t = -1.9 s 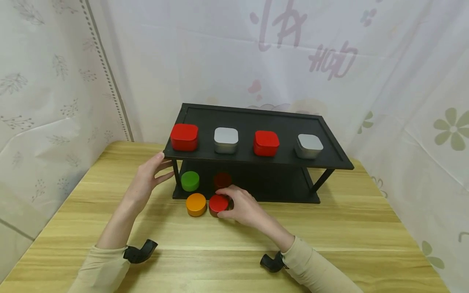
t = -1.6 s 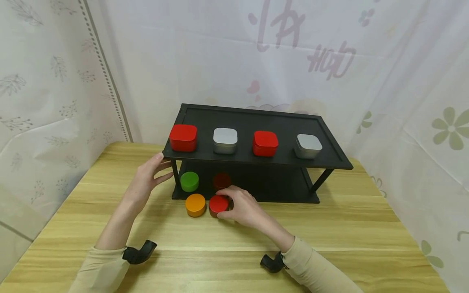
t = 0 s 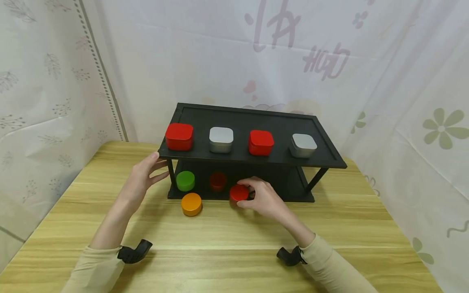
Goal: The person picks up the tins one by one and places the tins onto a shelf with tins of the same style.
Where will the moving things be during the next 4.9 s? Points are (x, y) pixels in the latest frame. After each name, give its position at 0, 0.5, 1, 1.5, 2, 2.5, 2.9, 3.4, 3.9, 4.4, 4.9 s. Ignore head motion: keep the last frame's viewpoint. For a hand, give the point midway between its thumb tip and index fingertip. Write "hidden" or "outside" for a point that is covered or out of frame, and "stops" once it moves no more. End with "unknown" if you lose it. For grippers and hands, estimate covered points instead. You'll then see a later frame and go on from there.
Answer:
round red tin: (239, 194) (246, 189) (250, 184) stops
right hand: (231, 195) (238, 190) (243, 184) (244, 183) (245, 183) (244, 182) (245, 181) (246, 177) (243, 175) (232, 178) (220, 181)

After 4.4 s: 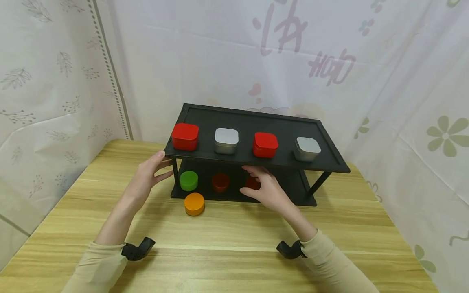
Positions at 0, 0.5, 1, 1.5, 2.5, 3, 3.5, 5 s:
round orange tin: (194, 204) (194, 204) (194, 204) (194, 204) (194, 204) (194, 204) (194, 204) (223, 194)
right hand: (236, 179) (224, 181) (213, 185) (201, 190) (186, 200) (185, 204) (185, 204) (215, 195)

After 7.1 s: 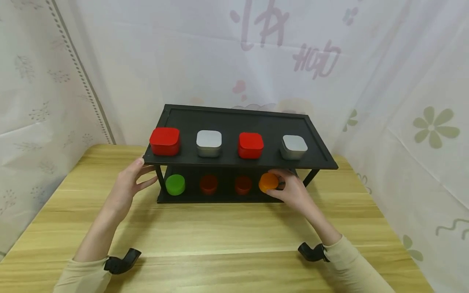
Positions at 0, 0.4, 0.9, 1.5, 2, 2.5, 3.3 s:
right hand: (261, 183) (266, 182) (269, 183) (269, 185) (270, 185) (272, 184) (292, 192)

